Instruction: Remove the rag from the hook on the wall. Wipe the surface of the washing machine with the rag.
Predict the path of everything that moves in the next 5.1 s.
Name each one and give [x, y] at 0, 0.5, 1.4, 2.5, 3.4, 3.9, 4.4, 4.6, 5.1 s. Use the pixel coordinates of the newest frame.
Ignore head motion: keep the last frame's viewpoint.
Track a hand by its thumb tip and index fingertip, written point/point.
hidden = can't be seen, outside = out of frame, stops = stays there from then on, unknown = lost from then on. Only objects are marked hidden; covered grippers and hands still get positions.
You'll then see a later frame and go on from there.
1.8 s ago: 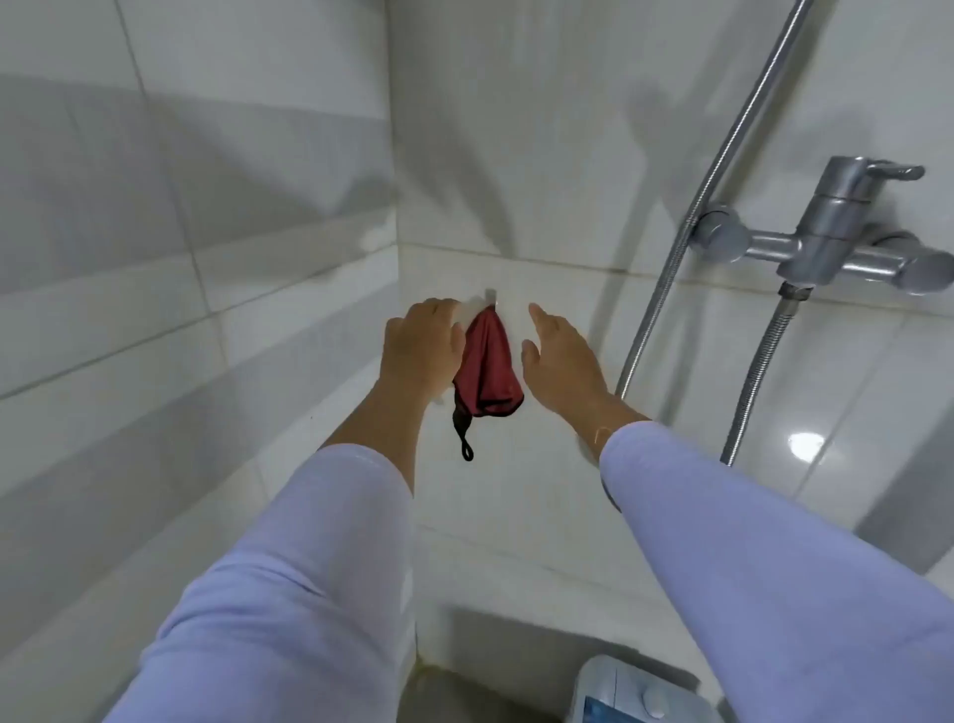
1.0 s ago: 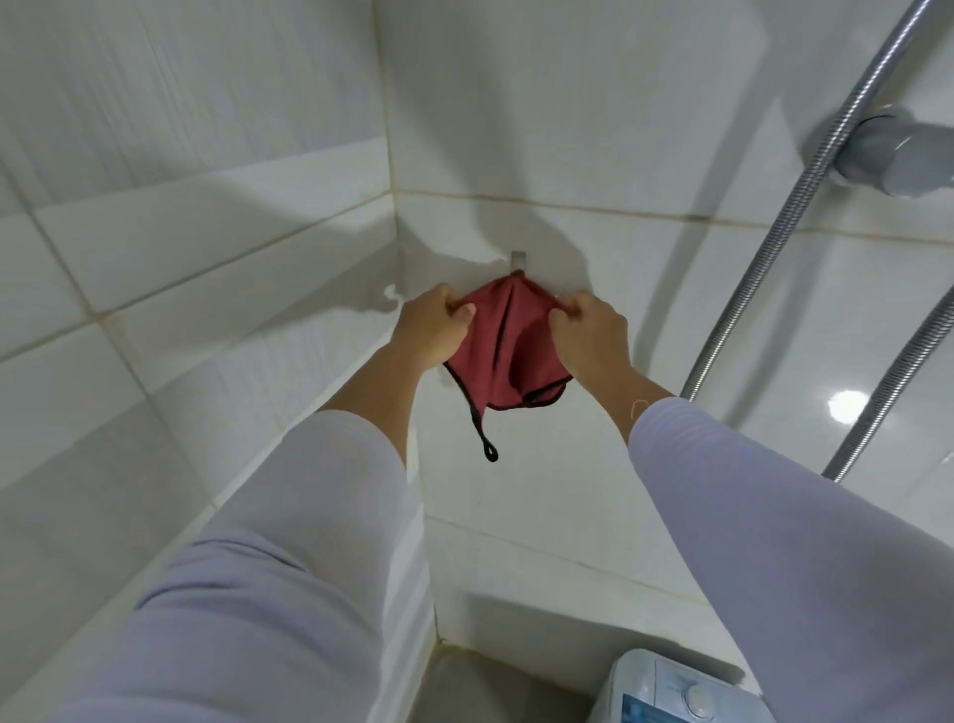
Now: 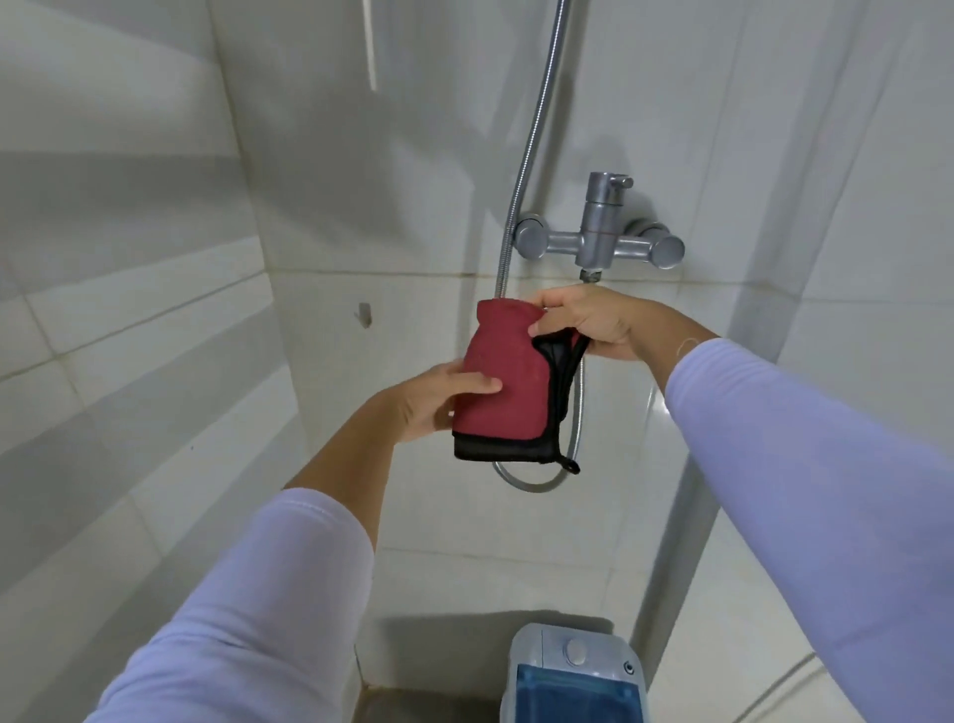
red rag with black trim: [513, 382] [608, 429] [660, 598] [674, 720] [625, 657] [634, 669] [641, 671] [647, 685] outside
left hand: [504, 387]/[506, 368] [566, 374]/[605, 409] [596, 580]/[590, 574] [582, 721]/[574, 668] [589, 703]/[575, 647] [590, 704]/[576, 647] [589, 702]/[576, 655] [587, 701]/[573, 639] outside/[568, 653]
right hand: [526, 336]/[509, 322] [631, 440]/[597, 416] [664, 599]/[662, 589] outside/[668, 698] [630, 659]/[617, 642] [638, 672]/[628, 667] [648, 676]/[633, 660] [645, 683]/[639, 680] [639, 722]/outside

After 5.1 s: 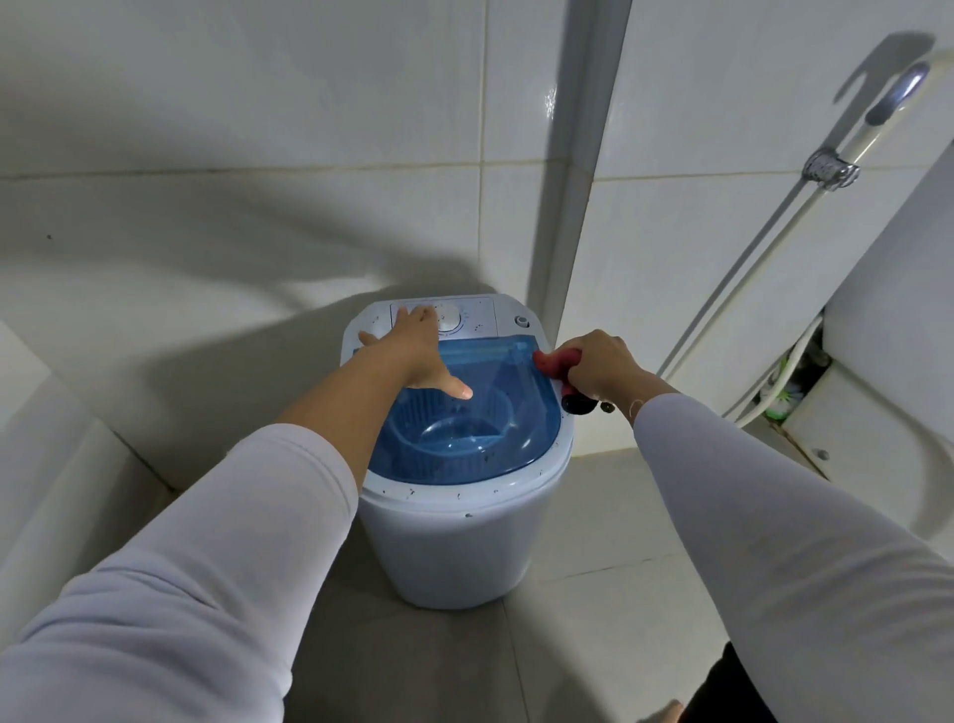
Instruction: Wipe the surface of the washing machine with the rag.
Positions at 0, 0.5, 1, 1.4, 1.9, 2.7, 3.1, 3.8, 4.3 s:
red rag with black trim: [562, 370] [576, 416] [569, 466] [534, 492] [476, 506] [437, 514] [437, 421] [369, 469] [376, 474]
left hand: [469, 395]/[426, 307] [443, 454]/[418, 346] [444, 457]/[418, 353] [445, 456]/[409, 356] [447, 456]/[397, 354] [403, 416]/[324, 357] [400, 485]/[289, 445] [422, 489]/[294, 479] [428, 492]/[298, 468]
right hand: [538, 354]/[548, 374] [550, 397]/[562, 419] [539, 444]/[556, 461] [509, 473]/[521, 484] [461, 497]/[479, 485] [415, 507]/[404, 515] [418, 431]/[423, 430] [398, 460]/[367, 503] [403, 470]/[371, 508]

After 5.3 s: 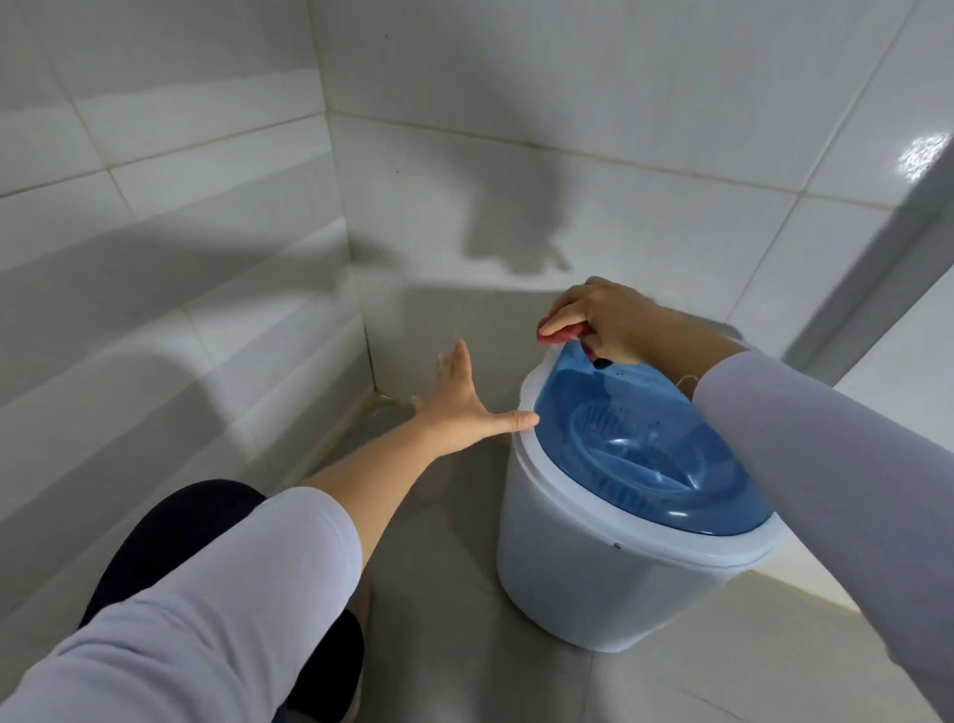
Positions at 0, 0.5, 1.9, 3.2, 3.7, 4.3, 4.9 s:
red rag with black trim: [569, 334] [553, 365] [595, 309] [616, 340] [629, 341] [655, 321] [720, 339]
left hand: [537, 414]/[456, 336] [551, 386]/[485, 309] [551, 390]/[519, 302] [565, 347]/[545, 275] [565, 346]/[556, 272] stops
right hand: [590, 333]/[543, 336] [569, 366]/[534, 377] [612, 306]/[587, 309] [623, 330]/[583, 336] [648, 335]/[621, 351] [669, 319]/[646, 331] [730, 333]/[690, 331]

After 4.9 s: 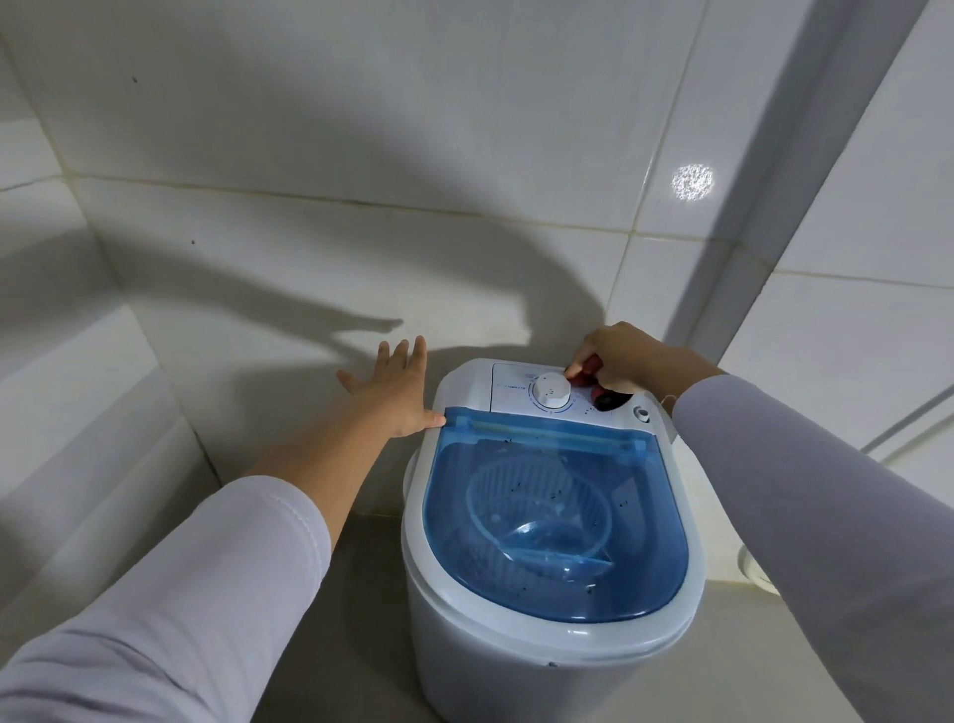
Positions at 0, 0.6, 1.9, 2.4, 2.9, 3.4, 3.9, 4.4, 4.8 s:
red rag with black trim: [595, 379] [592, 416] [591, 396] [548, 381] [446, 396] [435, 419] [442, 421] [454, 423] [500, 430]
left hand: [443, 416]/[417, 333] [444, 418]/[417, 334] [446, 413]/[414, 328] [447, 472]/[388, 376] [446, 518]/[391, 401] stops
right hand: [602, 372]/[566, 374] [607, 411]/[580, 415] [594, 381]/[558, 382] [559, 368]/[541, 349] [465, 390]/[439, 360] [437, 419]/[437, 398] [467, 424]/[432, 395] [481, 420]/[442, 400] [529, 422]/[489, 406]

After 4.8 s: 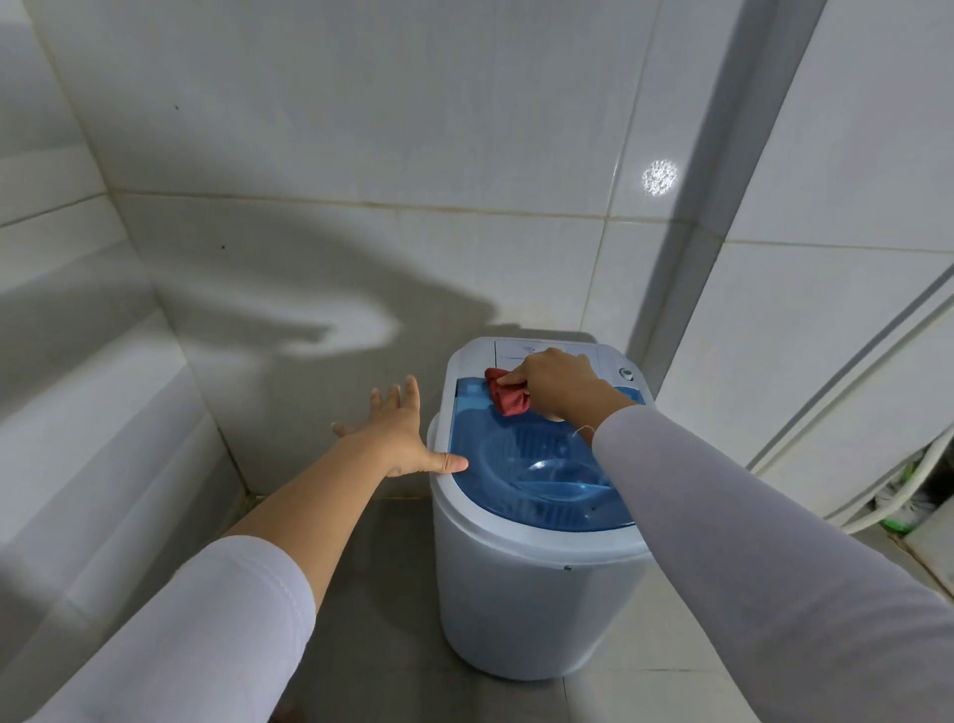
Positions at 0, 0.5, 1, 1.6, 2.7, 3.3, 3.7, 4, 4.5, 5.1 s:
red rag with black trim: [507, 392] [573, 393] [618, 398] [499, 374] [489, 409] [562, 414] [625, 423] [655, 434] [502, 413] [494, 433]
left hand: [466, 465]/[409, 374] [465, 465]/[413, 367] [465, 466]/[418, 367] [464, 476]/[415, 369] [463, 474]/[418, 371] [462, 476]/[420, 370] [463, 475]/[421, 371] [463, 475]/[416, 373] [477, 488]/[420, 382] [476, 488]/[418, 385]
right hand: [531, 383]/[495, 374] [590, 396]/[568, 384] [630, 407]/[622, 391] [533, 367]/[489, 349] [505, 414]/[488, 398] [574, 420]/[555, 408] [634, 432]/[622, 420] [651, 442]/[660, 433] [511, 414]/[490, 390] [508, 436]/[497, 417]

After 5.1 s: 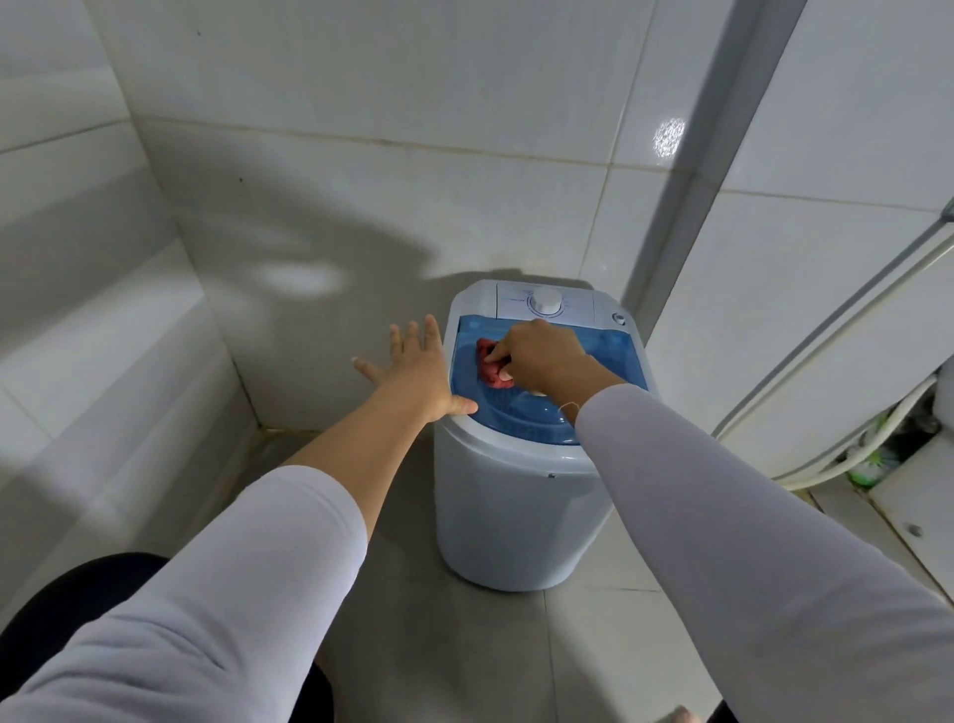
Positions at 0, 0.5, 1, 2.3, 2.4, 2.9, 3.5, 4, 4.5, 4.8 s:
red rag with black trim: [492, 364] [559, 368] [621, 383] [481, 406] [491, 408] [548, 419] [608, 423] [644, 427] [583, 370] [546, 381]
left hand: [474, 408]/[424, 315] [473, 407]/[426, 313] [473, 408]/[429, 312] [453, 363]/[419, 298] [453, 368]/[418, 303] [482, 404]/[439, 316] [486, 408]/[449, 315] [485, 407]/[457, 315] [483, 393]/[447, 311] [483, 395]/[443, 314]
right hand: [505, 366]/[496, 350] [572, 370]/[563, 357] [629, 386]/[626, 372] [483, 407]/[471, 386] [496, 411]/[486, 391] [555, 421]/[549, 403] [621, 431]/[613, 409] [653, 429]/[667, 419] [593, 372]/[580, 317] [553, 394]/[537, 365]

